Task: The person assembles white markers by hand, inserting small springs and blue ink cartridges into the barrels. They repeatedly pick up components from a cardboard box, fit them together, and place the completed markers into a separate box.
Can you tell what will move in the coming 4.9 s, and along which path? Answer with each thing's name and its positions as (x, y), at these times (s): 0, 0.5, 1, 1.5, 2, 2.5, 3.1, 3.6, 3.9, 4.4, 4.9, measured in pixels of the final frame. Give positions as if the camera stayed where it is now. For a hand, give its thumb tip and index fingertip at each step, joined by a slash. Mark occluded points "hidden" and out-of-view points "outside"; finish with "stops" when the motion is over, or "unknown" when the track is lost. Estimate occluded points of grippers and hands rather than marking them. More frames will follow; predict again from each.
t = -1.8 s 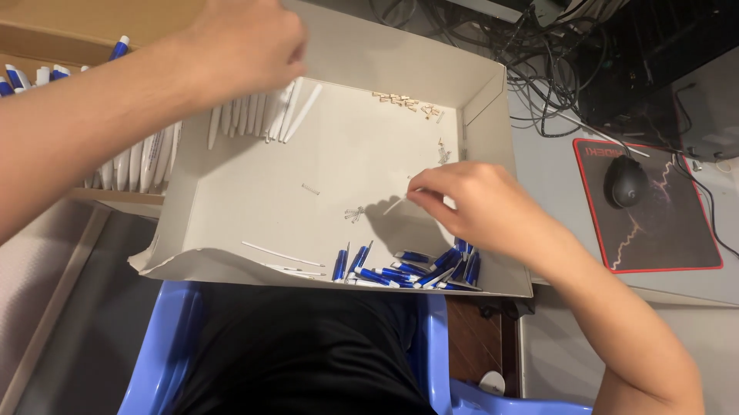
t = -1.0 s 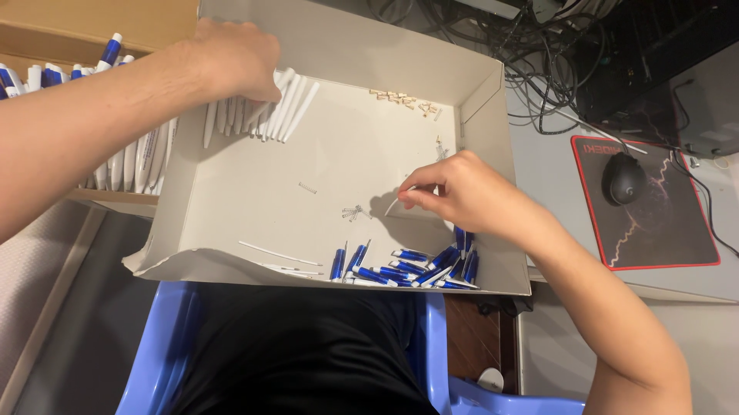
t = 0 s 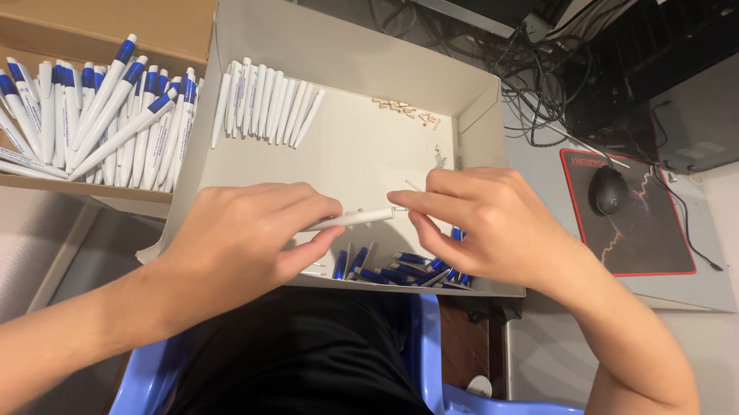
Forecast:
right hand: (419, 207)/(394, 200) (416, 214)/(392, 208) (406, 220)/(363, 192) (435, 126)/(431, 134) (443, 145)/(447, 151) (409, 137)/(406, 139) (370, 199)/(367, 198) (368, 197)/(365, 197) (369, 201)/(364, 195) (439, 216)/(449, 219) (449, 237)/(470, 233)

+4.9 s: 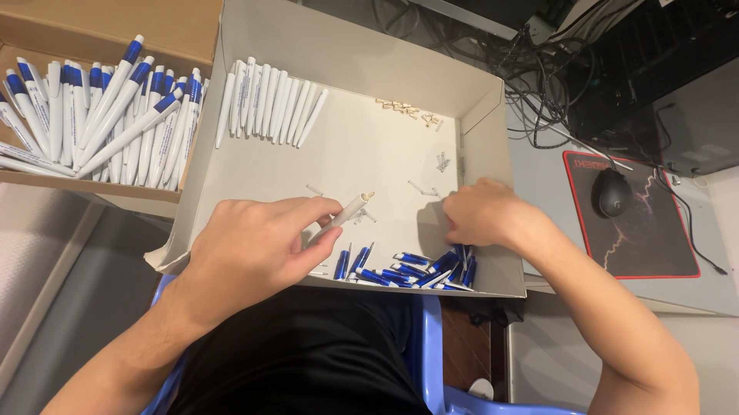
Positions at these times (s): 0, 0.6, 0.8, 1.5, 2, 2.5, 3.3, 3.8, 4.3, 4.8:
white pen barrel: (338, 219) (337, 220) (338, 221) (337, 223) (337, 223) (343, 214) (365, 202) (367, 206) (376, 205) (384, 209)
blue pen top with white clip: (457, 244) (437, 180) (426, 188) (414, 191) (414, 194) (404, 203) (422, 203) (417, 208) (423, 208) (420, 213)
left hand: (330, 230)/(330, 223) (332, 228)/(334, 218) (333, 230)/(339, 220) (334, 229)/(339, 219) (333, 229)/(340, 220) (341, 225)/(346, 207) (330, 218)/(344, 215) (351, 216)/(347, 225) (334, 209)/(352, 209) (381, 229)/(369, 209)
right hand: (451, 238)/(473, 234) (455, 177)/(454, 166) (452, 186)/(439, 173) (437, 191)/(427, 178) (436, 194)/(426, 183) (421, 201)/(417, 194) (429, 209)/(427, 196) (425, 208)/(419, 200) (424, 208)/(421, 200) (432, 204)/(414, 222)

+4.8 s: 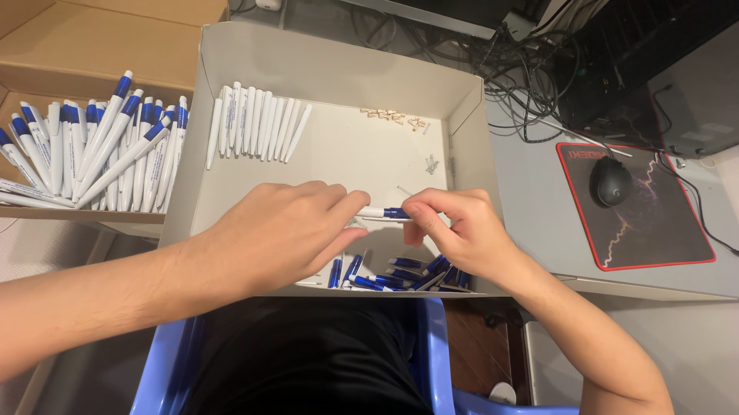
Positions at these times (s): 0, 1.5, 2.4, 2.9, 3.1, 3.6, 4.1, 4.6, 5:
white pen barrel: (363, 212) (367, 222) (364, 221) (364, 219) (363, 222) (368, 228) (368, 221) (370, 227) (366, 219)
blue pen top with white clip: (396, 213) (398, 224) (394, 223) (397, 224) (397, 225) (397, 230) (399, 223) (399, 230) (399, 222)
right hand: (409, 203)/(394, 223) (410, 211)/(413, 250) (408, 217)/(401, 242) (399, 231)/(388, 217) (400, 228)/(386, 220) (403, 220)/(418, 261) (403, 228)/(388, 221) (407, 217)/(422, 258) (404, 229)/(392, 216)

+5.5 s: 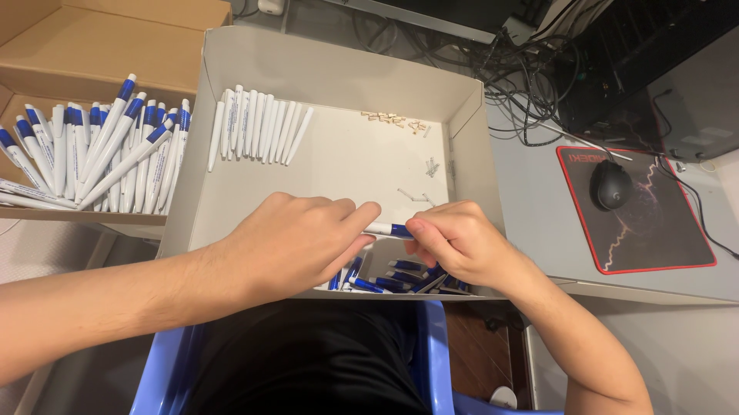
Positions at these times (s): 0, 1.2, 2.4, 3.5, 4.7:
white pen barrel: (371, 228) (370, 226) (279, 130) hidden (105, 149)
blue pen top with white clip: (401, 231) (397, 228) (316, 123) hidden (127, 106)
left hand: (360, 237)/(359, 223) (341, 233)/(354, 216) (278, 172)/(283, 138) (148, 129)/(129, 115) (243, 261)/(242, 261)
right hand: (411, 218)/(414, 256) (411, 225)/(417, 256) (397, 243)/(398, 247) (393, 242)/(406, 256) (394, 241)/(395, 254)

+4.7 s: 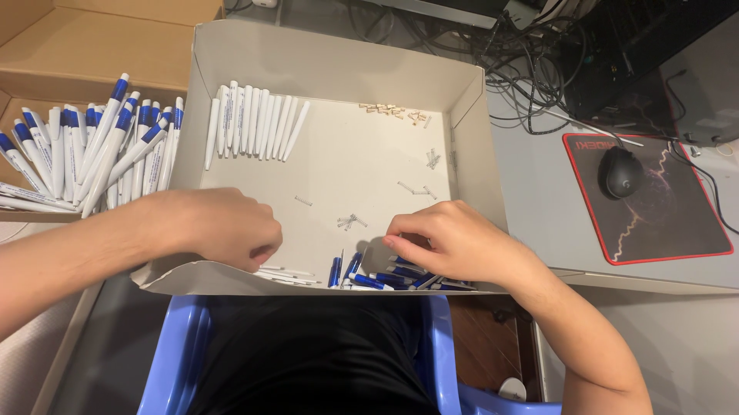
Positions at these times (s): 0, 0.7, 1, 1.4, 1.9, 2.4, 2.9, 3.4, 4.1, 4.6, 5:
thin white ink refill: hidden (309, 176) (314, 187) (324, 136) (328, 65) (332, 56) (341, 48) (338, 61) (337, 73) (331, 94) (328, 96)
small metal spring: (303, 201) (303, 201) (305, 202) (335, 161) (355, 79) (370, 20) (356, 15) (357, 21) (346, 35) (338, 69) (336, 78)
left hand: (242, 260)/(242, 260) (291, 189)/(288, 184) (296, 196)/(294, 191) (318, 166)/(316, 164) (348, 103)/(342, 112) (321, 70)/(321, 91) (330, 48)/(330, 77) (320, 66)/(333, 80) (320, 75)/(324, 91) (327, 100)/(336, 93) (323, 99)/(328, 107)
right hand: (393, 238)/(394, 250) (400, 232)/(398, 243) (409, 223)/(404, 233) (412, 180)/(393, 160) (368, 91)/(362, 75) (386, 36)/(382, 28) (372, 32)/(369, 26) (370, 31)/(367, 28) (360, 50)/(356, 46) (352, 75)/(344, 73) (395, 33)/(379, 46)

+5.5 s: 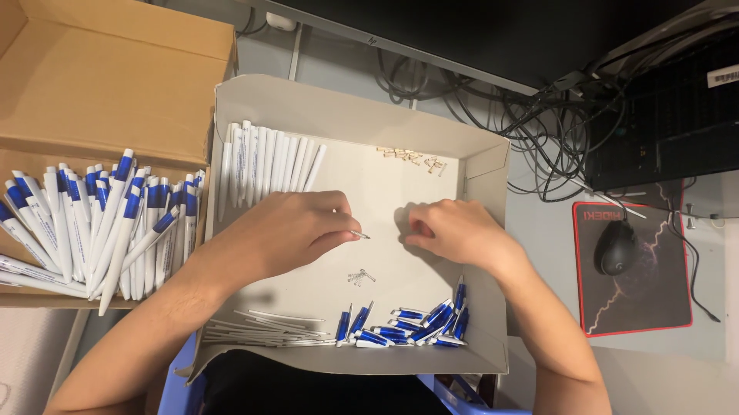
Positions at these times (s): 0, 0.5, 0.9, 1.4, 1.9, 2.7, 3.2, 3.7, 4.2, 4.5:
thin white ink refill: (356, 233) (355, 225) (359, 239) (343, 269) (350, 252) (363, 222) (350, 217) (346, 214) hidden hidden
small metal spring: (365, 236) (366, 218) (369, 240) (369, 245) (369, 251) (375, 219) hidden hidden hidden hidden
white pen barrel: (314, 169) (314, 169) (314, 169) (315, 195) (396, 166) (445, 216) (425, 235) (422, 225) (401, 239) (394, 249)
left hand: (352, 235)/(342, 244) (349, 239)/(349, 231) (351, 243)/(337, 250) (338, 268)/(303, 275) (354, 253)/(317, 263) (351, 224)/(340, 234) (352, 220)/(353, 215) (346, 221)/(370, 208) (374, 258)/(390, 214) (369, 247)/(393, 233)
right hand: (415, 241)/(413, 233) (412, 186)/(404, 172) (375, 202)/(361, 188) (350, 185)/(331, 174) (393, 182)/(388, 178) (419, 225)/(416, 214) (408, 232)/(391, 223) (410, 226)/(405, 211) (399, 245)/(388, 232) (383, 257)/(369, 236)

